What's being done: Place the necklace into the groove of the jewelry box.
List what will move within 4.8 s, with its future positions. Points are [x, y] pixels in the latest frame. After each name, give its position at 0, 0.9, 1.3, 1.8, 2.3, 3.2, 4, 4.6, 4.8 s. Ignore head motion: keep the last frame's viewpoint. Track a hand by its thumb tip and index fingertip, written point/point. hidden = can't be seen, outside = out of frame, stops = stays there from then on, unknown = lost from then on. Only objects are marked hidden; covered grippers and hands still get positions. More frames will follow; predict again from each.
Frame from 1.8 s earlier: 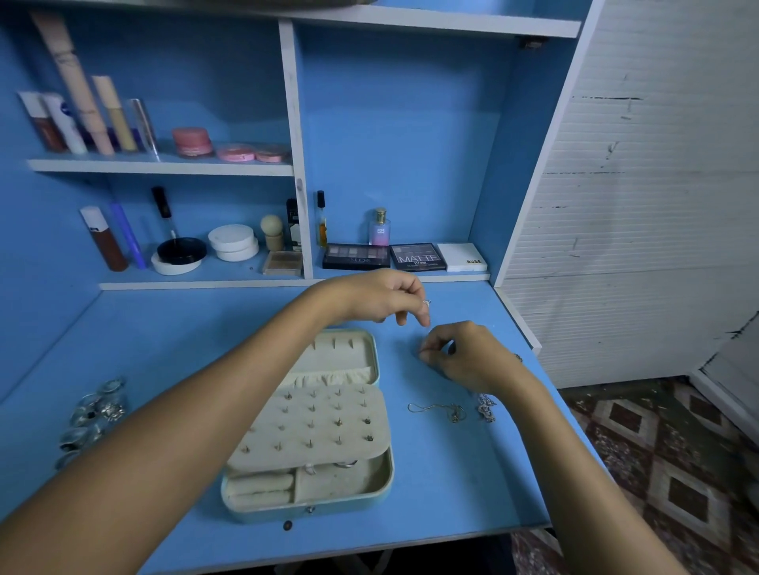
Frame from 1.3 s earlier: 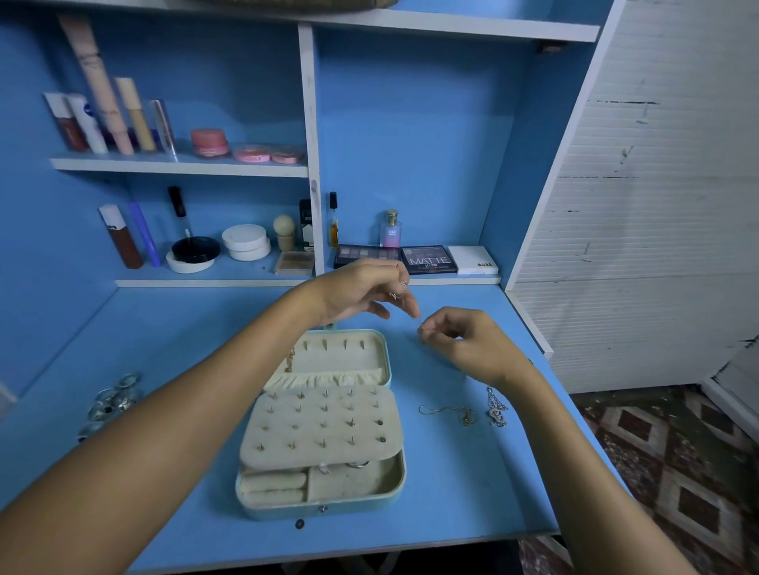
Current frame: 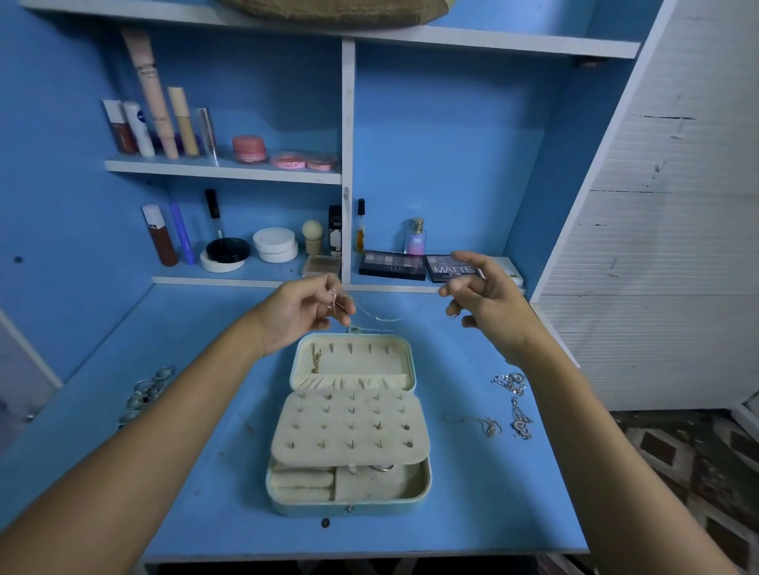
thin silver necklace: [374, 317] [390, 345] [381, 336] [363, 347] [345, 339] [340, 341] [362, 346] [353, 354] [375, 366]
left hand: [335, 305]/[333, 300] [372, 315]/[357, 298] [345, 315]/[348, 315] [352, 329]/[354, 324] [328, 332]/[339, 334] [305, 346]/[317, 355] [348, 341]/[359, 342] [345, 357]/[348, 352] [373, 380]/[372, 366]
right hand: [454, 283]/[451, 260] [372, 305]/[385, 297] [384, 310]/[379, 307] [364, 309]/[362, 311] [351, 322]/[362, 328] [358, 336]/[358, 337] [372, 337]/[368, 339] [367, 339]/[359, 342] [384, 350]/[375, 353]

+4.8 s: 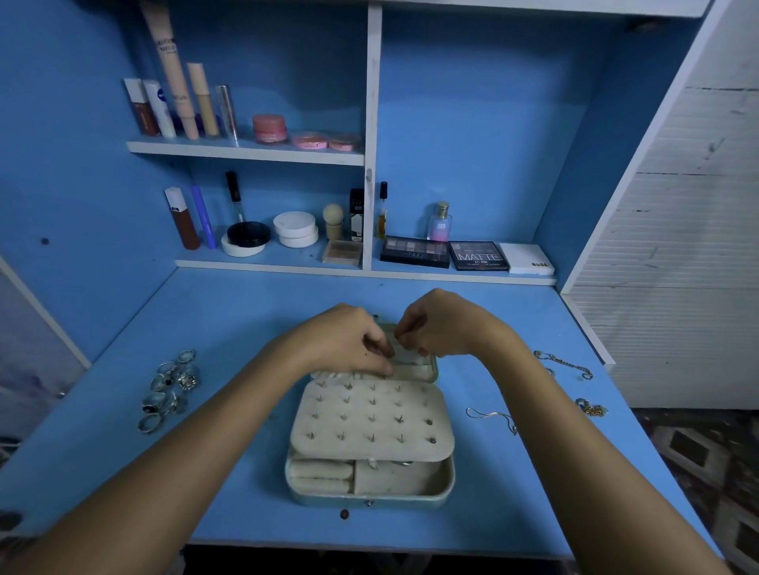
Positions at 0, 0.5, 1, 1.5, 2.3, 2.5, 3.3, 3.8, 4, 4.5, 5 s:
thin silver necklace: [396, 356] [367, 359] [360, 352] hidden hidden hidden hidden hidden hidden hidden [357, 349]
left hand: [394, 371]/[393, 356] [373, 352]/[378, 348] [353, 328]/[371, 335] [352, 346]/[350, 369] [374, 367]/[369, 372] [383, 365]/[387, 370] [357, 346]/[370, 355] [363, 367]/[362, 365] [364, 364]/[364, 366] [441, 355]/[440, 359] [511, 388]/[511, 387]
right hand: [406, 339]/[397, 342] [397, 348]/[398, 350] [392, 365]/[389, 362] [390, 362]/[391, 360] [392, 361]/[392, 361] [392, 362]/[392, 361] [392, 361]/[392, 363] [392, 365]/[389, 367] [394, 363]/[391, 363] [461, 345]/[458, 350] [539, 381]/[548, 391]

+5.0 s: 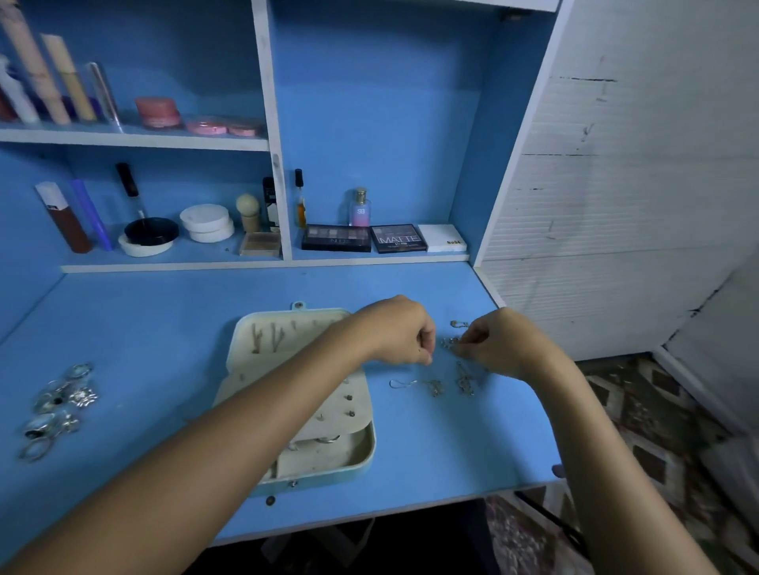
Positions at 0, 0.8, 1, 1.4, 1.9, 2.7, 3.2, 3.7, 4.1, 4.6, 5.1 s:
silver pendant necklace: [464, 379] [467, 383] [468, 384] [465, 375] [453, 361] [439, 357] [438, 359] [370, 293] [358, 284] [324, 288] [330, 291]
left hand: [428, 355]/[429, 355] [455, 360]/[465, 362] [450, 355]/[458, 366] [451, 341]/[455, 346] [442, 312]/[450, 317] [428, 312]/[439, 317] [412, 306]/[426, 310] [390, 248]/[402, 264] [361, 225]/[375, 231] [342, 219]/[358, 225] [316, 223]/[339, 222]
right hand: [454, 346]/[462, 354] [470, 373]/[484, 384] [470, 371]/[486, 386] [466, 351]/[467, 358] [450, 336]/[444, 331] [428, 335]/[427, 336] [438, 318]/[439, 327] [431, 252]/[423, 260] [405, 211]/[393, 217] [371, 221]/[361, 229] [349, 244]/[337, 228]

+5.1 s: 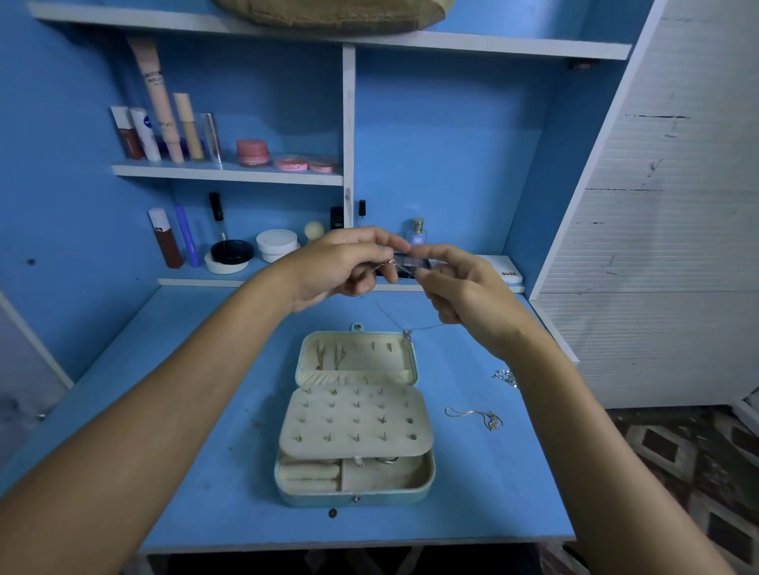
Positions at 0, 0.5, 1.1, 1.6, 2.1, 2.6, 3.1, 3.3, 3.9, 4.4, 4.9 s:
silver pendant necklace: [403, 318] [390, 301] [399, 297] [380, 336] [365, 345] [360, 344] [365, 351] [375, 349] [365, 354] [385, 373] [367, 369]
left hand: [389, 253]/[409, 253] [385, 298]/[391, 299] [395, 281]/[397, 295] [366, 323]/[371, 323] [341, 331]/[356, 331] [334, 339]/[346, 351] [346, 347]/[355, 354] [360, 352]/[371, 348] [349, 347]/[355, 341] [382, 377]/[383, 364] [370, 353]/[370, 359]
right hand: [417, 273]/[406, 258] [399, 279]/[399, 294] [402, 263]/[403, 278] [390, 309]/[391, 318] [371, 325]/[382, 331] [375, 334]/[379, 332] [382, 341]/[382, 340] [383, 336]/[387, 334] [372, 318]/[360, 324] [400, 375]/[393, 366] [404, 353]/[400, 359]

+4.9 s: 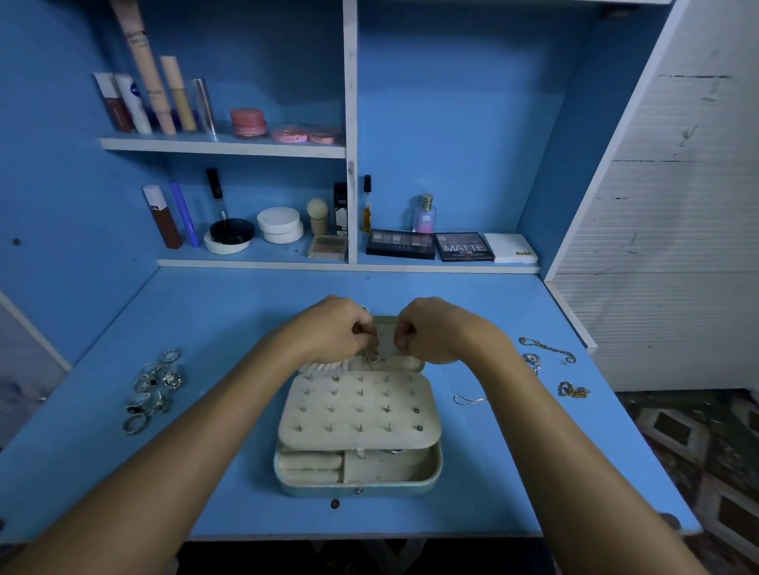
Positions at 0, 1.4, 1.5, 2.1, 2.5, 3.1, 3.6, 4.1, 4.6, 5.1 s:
silver pendant necklace: [372, 354] [366, 343] [369, 346] hidden hidden hidden hidden hidden hidden [361, 340]
left hand: [375, 338]/[375, 344] [349, 321]/[371, 331] [347, 324]/[371, 334] [359, 332]/[372, 343] [353, 329]/[369, 341] [374, 351]/[364, 362] [378, 359]/[365, 363] [385, 347]/[375, 347] [459, 338]/[458, 342] [512, 359]/[509, 350]
right hand: [411, 338]/[407, 344] [405, 351]/[388, 356] [404, 351]/[389, 355] [403, 349]/[390, 354] [404, 349]/[391, 354] [404, 349]/[391, 354] [401, 351]/[392, 354] [406, 343]/[402, 342] [498, 330]/[493, 333] [522, 357]/[522, 347]

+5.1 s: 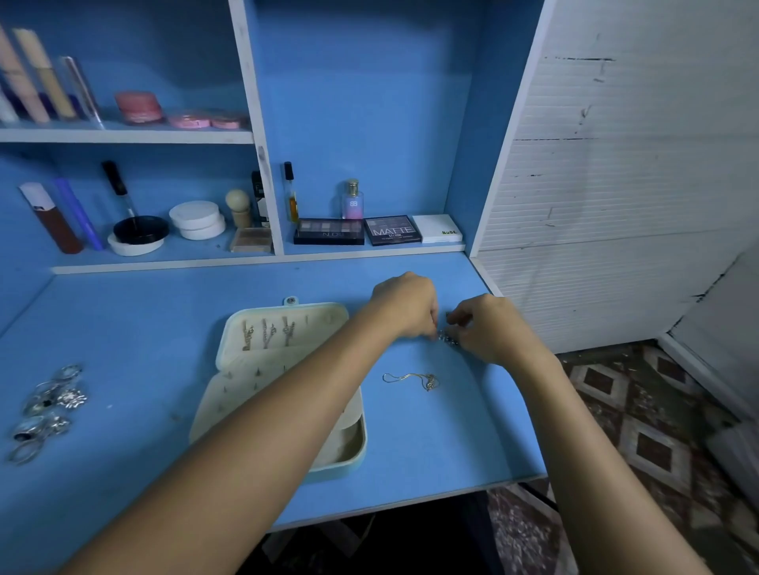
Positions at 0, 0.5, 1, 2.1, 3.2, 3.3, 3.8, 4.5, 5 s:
silver beaded necklace: [448, 339] [447, 336] [445, 336] [434, 315] [357, 258] [354, 266] [339, 315] [307, 314] [304, 313]
left hand: [437, 333]/[435, 325] [429, 322]/[435, 325] [421, 321]/[426, 327] [414, 277]/[424, 281] [322, 197]/[325, 217] [317, 200]/[318, 219] [299, 275]/[300, 280] [285, 306]/[302, 304] [284, 309]/[306, 306]
right hand: [448, 331]/[449, 321] [457, 331]/[451, 326] [456, 331]/[444, 331] [441, 275]/[435, 280] [404, 208]/[400, 211] [392, 210]/[389, 217] [345, 245]/[345, 257] [325, 289]/[334, 295] [330, 299]/[335, 304]

